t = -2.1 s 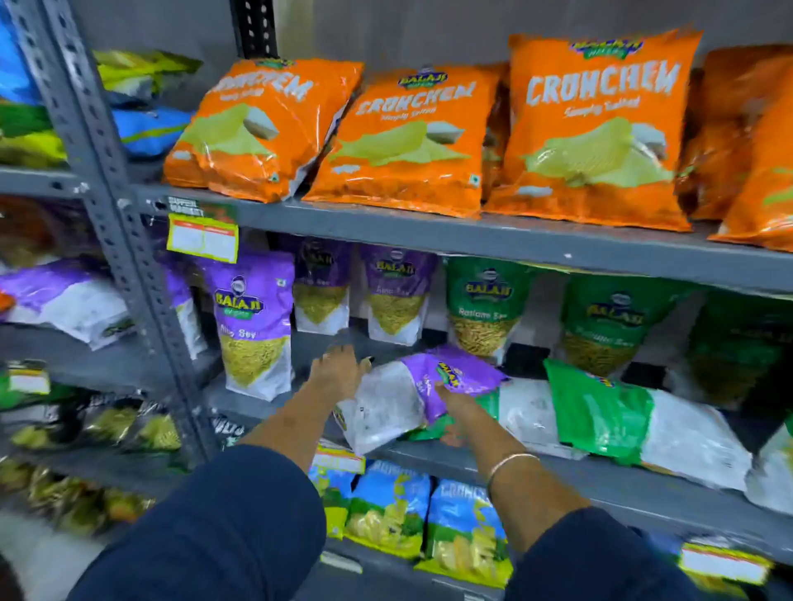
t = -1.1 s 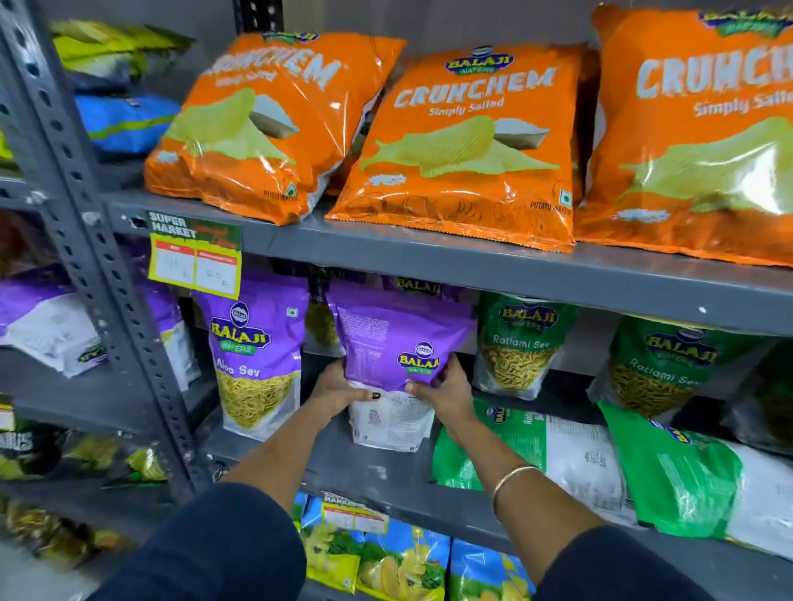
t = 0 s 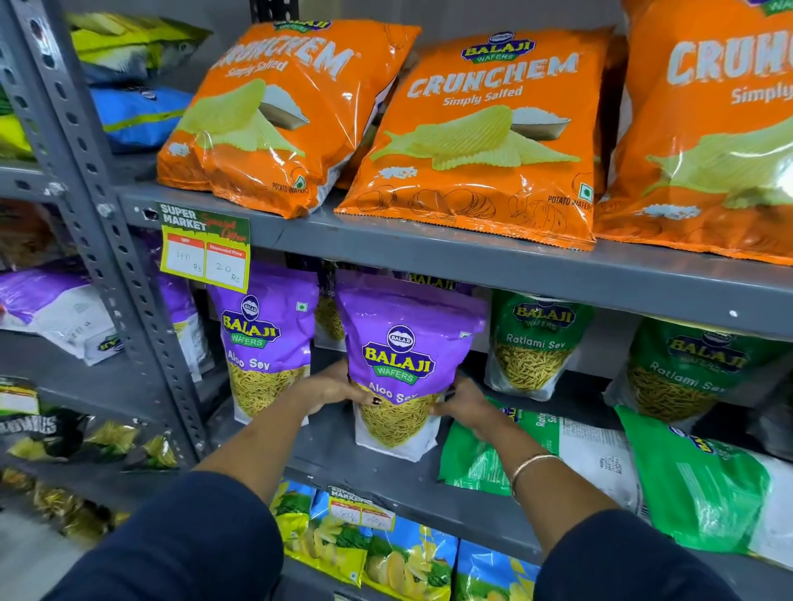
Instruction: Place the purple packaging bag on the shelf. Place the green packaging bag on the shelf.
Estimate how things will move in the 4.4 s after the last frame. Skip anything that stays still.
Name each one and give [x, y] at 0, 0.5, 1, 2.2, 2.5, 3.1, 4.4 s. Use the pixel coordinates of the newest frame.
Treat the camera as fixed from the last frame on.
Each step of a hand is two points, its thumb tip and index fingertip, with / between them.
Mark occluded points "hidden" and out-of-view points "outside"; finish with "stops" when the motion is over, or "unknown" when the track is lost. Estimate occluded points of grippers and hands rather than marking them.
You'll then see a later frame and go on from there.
green Balaji Ratlami Sev bag: [548, 454] [543, 459] [540, 448] [540, 412] [554, 405] [558, 401] [561, 398]
right hand: [427, 418]/[428, 385] [549, 412]/[574, 429] [567, 439]/[574, 423] [542, 463]/[566, 418] [578, 458]/[577, 413] [622, 459]/[611, 423] [772, 496]/[734, 469]

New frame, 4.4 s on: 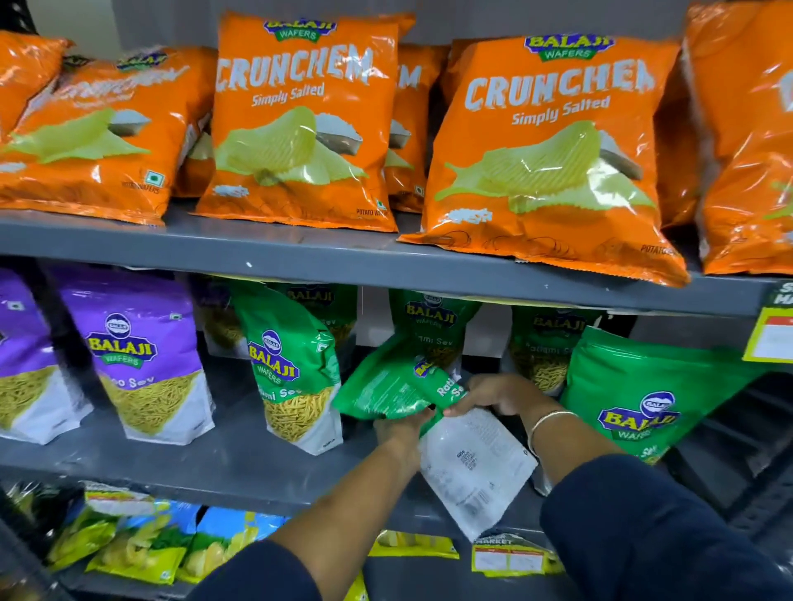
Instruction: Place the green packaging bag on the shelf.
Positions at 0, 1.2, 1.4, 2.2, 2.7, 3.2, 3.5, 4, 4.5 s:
green Balaji Ratlami Sev bag: [436, 427] [429, 379] [443, 378] [448, 378] [459, 405] [444, 401] [440, 410] [446, 403] [437, 399]
left hand: [442, 408]/[418, 408] [431, 409]/[412, 355] [423, 408]/[412, 369] [425, 420]/[420, 377] [442, 472]/[431, 420] [434, 469]/[413, 407] [422, 466]/[414, 415] [424, 466]/[414, 416] [413, 477]/[401, 425]
right hand: [438, 416]/[456, 405] [438, 421]/[457, 384] [476, 411]/[476, 382] [464, 394]/[468, 373] [471, 463]/[472, 428] [474, 337]/[506, 332] [403, 327]/[406, 322] [461, 386]/[519, 369] [434, 485]/[468, 423]

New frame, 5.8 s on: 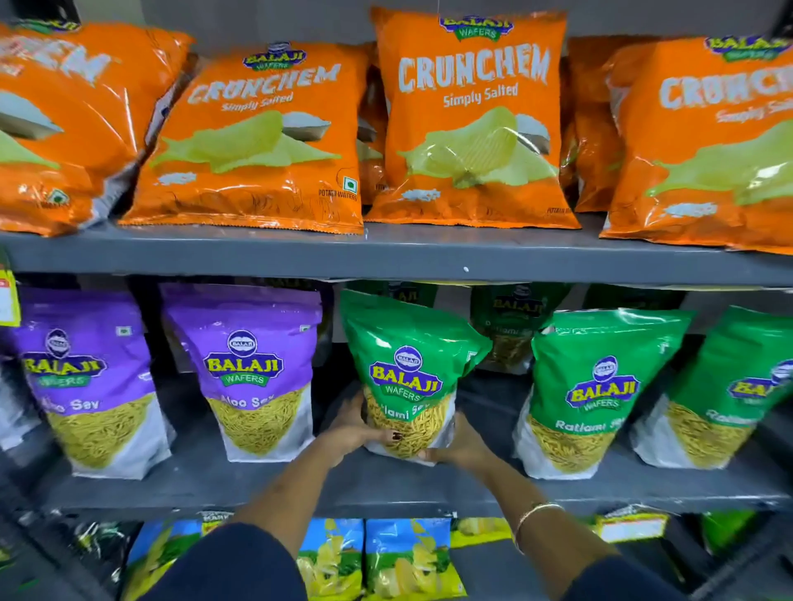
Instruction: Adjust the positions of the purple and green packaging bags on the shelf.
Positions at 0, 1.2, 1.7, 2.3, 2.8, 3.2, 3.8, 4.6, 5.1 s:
purple Balaji Aloo Sev bag: [252, 372] [252, 372] [252, 372] [256, 371] [245, 388] [235, 392] [250, 384] [241, 389] [241, 389]
green Balaji Ratlami Sev bag: [409, 378] [425, 394] [420, 395] [431, 392] [431, 392] [431, 392] [431, 392] [413, 394] [397, 394]
left hand: [402, 445]/[376, 396] [416, 462]/[385, 414] [418, 460]/[386, 411] [250, 454]/[225, 435] [250, 464]/[233, 425] [248, 463]/[235, 414] [236, 458]/[229, 419] [400, 472]/[373, 417] [385, 470]/[355, 431]
right hand: [408, 458]/[431, 414] [437, 438]/[470, 399] [385, 322]/[387, 316] [276, 454]/[307, 397] [254, 358]/[308, 317] [238, 326]/[256, 303] [261, 453]/[299, 426] [422, 469]/[448, 432] [423, 473]/[450, 443]

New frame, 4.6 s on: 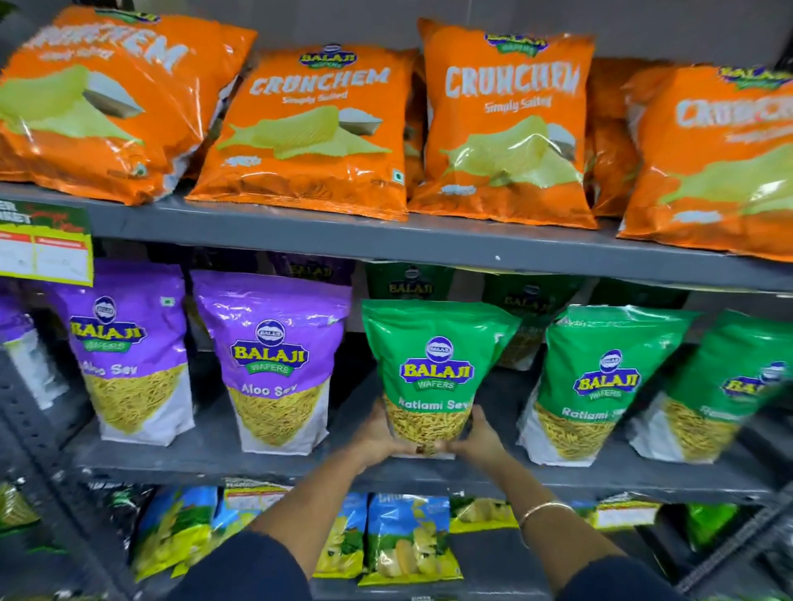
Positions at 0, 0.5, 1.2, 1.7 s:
green Balaji Ratlami Sev bag: [595, 384] [595, 384] [556, 381] [562, 384]
left hand: [414, 449]/[389, 399] [400, 448]/[371, 412] [572, 446]/[522, 395] [577, 439]/[522, 392]
right hand: [434, 449]/[458, 417] [435, 452]/[460, 428] [592, 441]/[589, 404] [586, 328]/[578, 304]

